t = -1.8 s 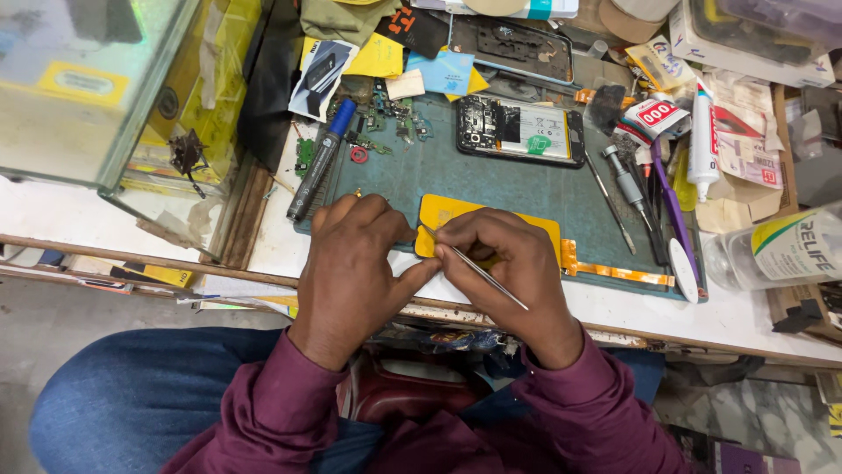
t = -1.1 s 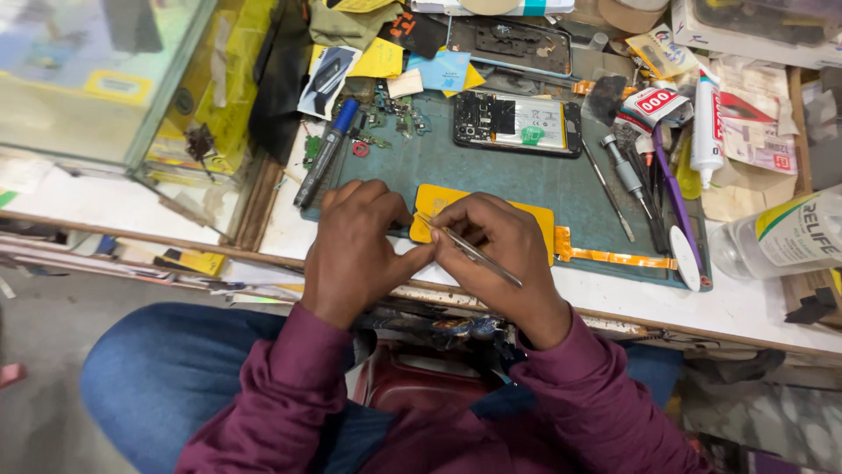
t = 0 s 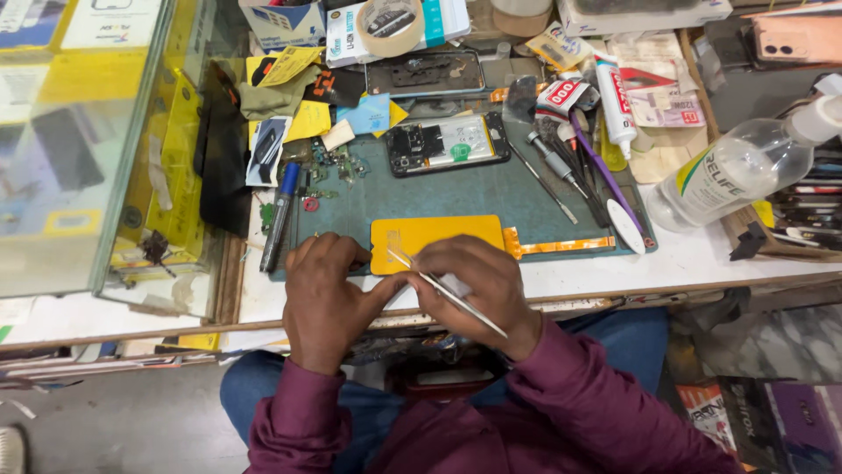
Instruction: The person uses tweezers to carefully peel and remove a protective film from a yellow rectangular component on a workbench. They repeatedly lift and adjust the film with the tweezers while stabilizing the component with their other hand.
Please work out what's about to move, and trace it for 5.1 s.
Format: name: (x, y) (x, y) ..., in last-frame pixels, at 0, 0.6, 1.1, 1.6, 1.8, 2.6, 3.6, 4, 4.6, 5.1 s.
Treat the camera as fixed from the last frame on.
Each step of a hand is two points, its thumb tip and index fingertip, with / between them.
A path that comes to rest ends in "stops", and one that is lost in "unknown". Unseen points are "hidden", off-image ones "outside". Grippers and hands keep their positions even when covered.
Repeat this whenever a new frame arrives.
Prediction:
metal tweezers: (450, 295) (512, 318) (534, 299) (538, 283) (538, 283) (544, 279) (490, 286) (497, 275) (541, 261) (588, 253)
left hand: (409, 277)/(363, 267) (411, 281)/(374, 261) (423, 282)/(374, 228) (418, 269)/(378, 225) (420, 268)/(380, 224) (422, 268)/(380, 224) (411, 262)/(383, 222) stops
right hand: (413, 282)/(419, 265) (487, 305)/(488, 286) (505, 288)/(504, 261) (493, 280)/(496, 272) (489, 279)/(493, 269) (494, 274)/(495, 270) (452, 287)/(448, 272) (458, 280)/(458, 269) (493, 269)/(498, 258) (538, 264)/(541, 255)

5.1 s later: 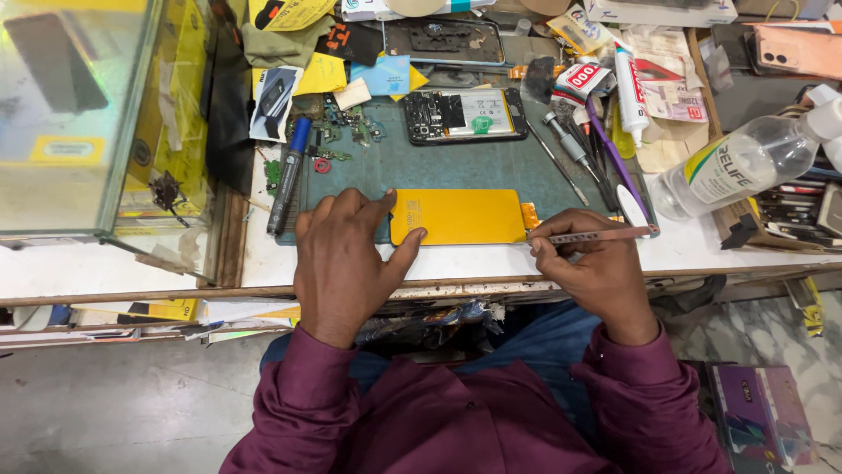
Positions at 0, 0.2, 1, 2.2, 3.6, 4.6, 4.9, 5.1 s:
metal tweezers: (587, 237) (598, 234) (597, 238) (586, 246) (491, 196) (477, 201) (471, 206) (466, 208)
yellow phone display panel with flex cable: (458, 216) (459, 216) (456, 218) (461, 224) (467, 237) stops
left hand: (419, 236)/(389, 194) (420, 236)/(392, 193) (416, 236)/(387, 194) (425, 253)/(396, 195) (427, 267)/(395, 211) stops
right hand: (538, 246)/(541, 238) (550, 243)/(552, 237) (549, 244)/(549, 237) (534, 237)/(536, 223) (451, 201)/(450, 200) (440, 208)/(436, 201) (437, 213)/(431, 200) (434, 215)/(427, 204)

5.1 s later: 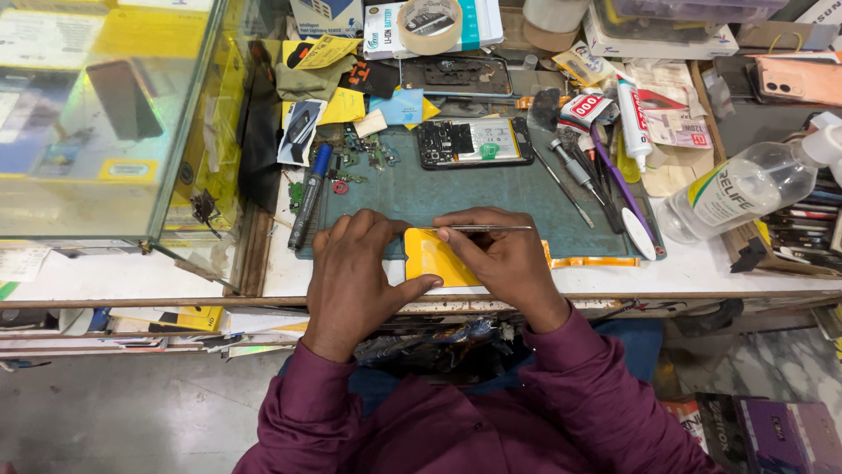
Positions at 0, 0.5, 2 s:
metal tweezers: (475, 228) (469, 242) (478, 272)

